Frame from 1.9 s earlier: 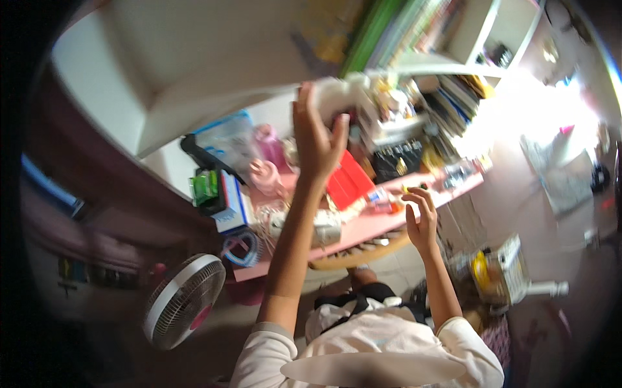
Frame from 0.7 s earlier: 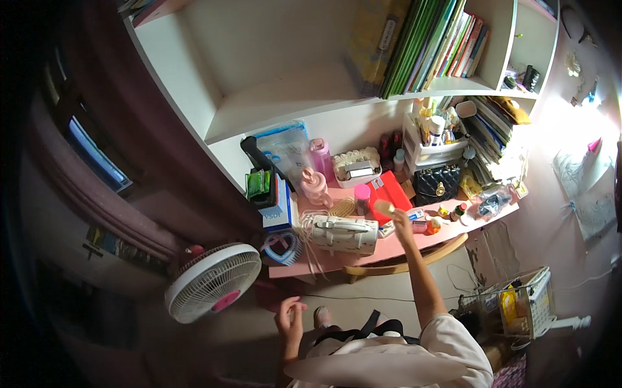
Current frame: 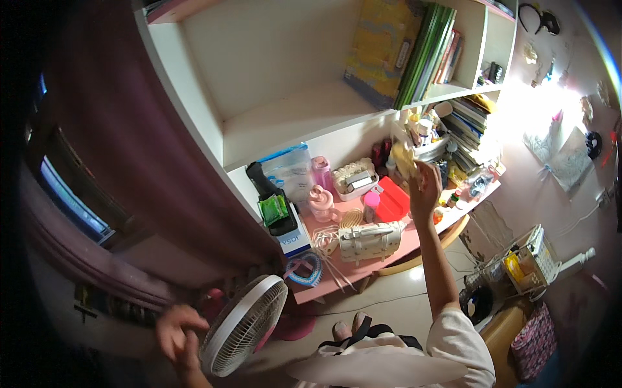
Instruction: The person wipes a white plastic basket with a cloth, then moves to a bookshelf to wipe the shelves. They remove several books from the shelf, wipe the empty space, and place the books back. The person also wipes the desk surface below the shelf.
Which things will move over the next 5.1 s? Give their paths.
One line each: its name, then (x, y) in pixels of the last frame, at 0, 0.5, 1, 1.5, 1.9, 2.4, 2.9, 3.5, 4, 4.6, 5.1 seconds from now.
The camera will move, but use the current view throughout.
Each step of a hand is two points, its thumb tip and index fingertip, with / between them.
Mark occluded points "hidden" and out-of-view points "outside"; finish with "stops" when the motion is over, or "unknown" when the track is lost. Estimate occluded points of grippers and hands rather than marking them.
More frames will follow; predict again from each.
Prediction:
pale yellow cloth: (403, 160) (294, 130) (370, 99) (363, 98) (322, 118) (291, 126) (271, 135) (276, 133) (342, 90) (298, 100) (303, 101)
left hand: (192, 326)/(184, 304) (223, 143)/(218, 144) (231, 145)/(224, 147) (230, 147)/(223, 149) (227, 151)/(222, 149) (228, 150)/(221, 149) stops
right hand: (410, 177)/(414, 164) (314, 149)/(301, 136) (336, 117)/(366, 107) (333, 115)/(358, 108) (305, 143)/(325, 115) (265, 154)/(283, 125) (251, 167)/(266, 136) (257, 166)/(272, 134) (337, 105)/(341, 102) (281, 119)/(290, 112) (303, 117)/(304, 111)

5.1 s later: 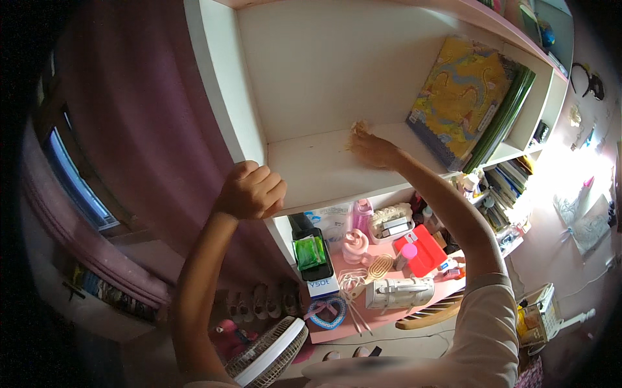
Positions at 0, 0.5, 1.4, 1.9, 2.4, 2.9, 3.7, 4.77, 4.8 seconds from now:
pale yellow cloth: (358, 133) (325, 144) (297, 175) (277, 142) (281, 171) (384, 130) (427, 98) (365, 118) (369, 109)
right hand: (357, 152)/(358, 146) (338, 160)/(334, 153) (309, 176)/(292, 173) (286, 153)/(278, 148) (291, 178)/(283, 180) (384, 140)/(380, 135) (419, 100)/(422, 96) (374, 109)/(374, 108) (377, 101)/(376, 99)

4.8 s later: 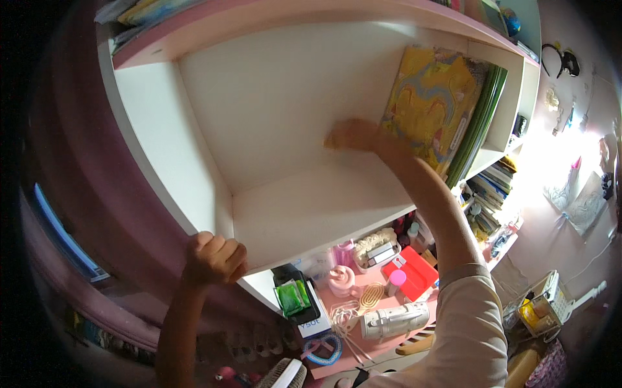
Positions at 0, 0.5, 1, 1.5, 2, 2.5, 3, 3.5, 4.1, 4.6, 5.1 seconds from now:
pale yellow cloth: (330, 142) (324, 81) (273, 90) (221, 74) (236, 77) (344, 58) (351, 62) (354, 105) (365, 141) (370, 116) (339, 119)
left hand: (238, 252)/(227, 260) (236, 252)/(227, 259) (240, 247)/(231, 252) (237, 252)/(233, 258) (235, 249)/(229, 255) (234, 245)/(228, 250) (345, 90)/(357, 76) (350, 104)/(355, 98) (354, 137)/(358, 131) (365, 116)/(371, 112) (330, 114)/(341, 108)
right hand: (338, 132)/(337, 130) (327, 92)/(327, 94) (281, 99)/(278, 94) (223, 87)/(226, 81) (247, 77)/(247, 69) (347, 80)/(343, 59) (359, 107)/(346, 82) (380, 218)/(384, 216) (378, 214)/(384, 215) (386, 216)/(391, 215) (382, 217)/(386, 214)

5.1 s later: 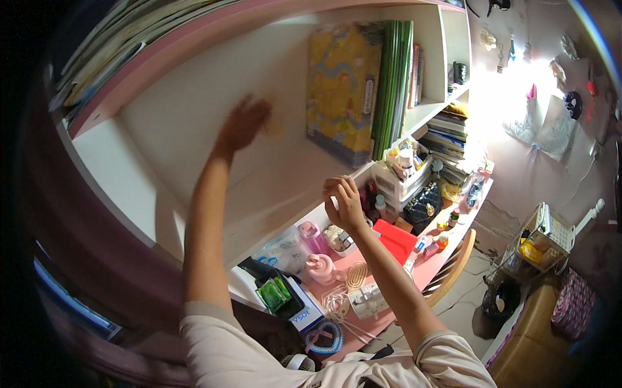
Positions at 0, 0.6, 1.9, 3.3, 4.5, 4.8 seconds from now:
pale yellow cloth: (271, 120) (274, 120) (290, 139) (309, 149) (322, 164) (252, 215)
left hand: (262, 118)/(271, 109) (257, 119)/(268, 107) (280, 154)/(283, 148) (313, 165)/(319, 166) (187, 240)/(183, 245) (186, 240)/(181, 245)
right hand: (329, 197)/(331, 192) (328, 195)/(329, 191) (318, 200)/(319, 195) (369, 277)/(366, 278) (312, 187)/(311, 181) (249, 258)/(248, 229)

